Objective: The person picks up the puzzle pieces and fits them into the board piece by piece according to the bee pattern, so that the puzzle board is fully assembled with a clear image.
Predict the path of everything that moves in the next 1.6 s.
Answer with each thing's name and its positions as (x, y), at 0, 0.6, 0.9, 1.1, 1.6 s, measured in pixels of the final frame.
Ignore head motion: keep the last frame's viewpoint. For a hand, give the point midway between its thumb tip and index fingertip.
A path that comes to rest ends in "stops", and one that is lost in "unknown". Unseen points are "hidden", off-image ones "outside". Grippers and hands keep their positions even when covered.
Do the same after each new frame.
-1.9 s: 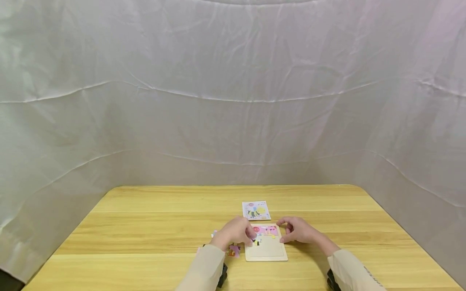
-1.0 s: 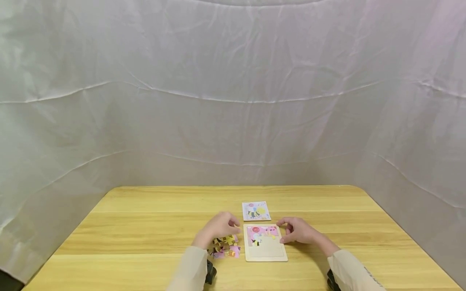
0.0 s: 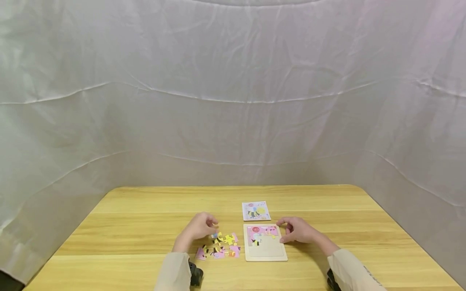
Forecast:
left hand: (221, 228) (218, 237) stops

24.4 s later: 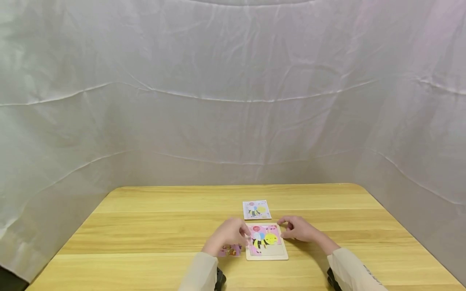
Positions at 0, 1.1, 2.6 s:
left hand: (250, 241) (217, 246) unknown

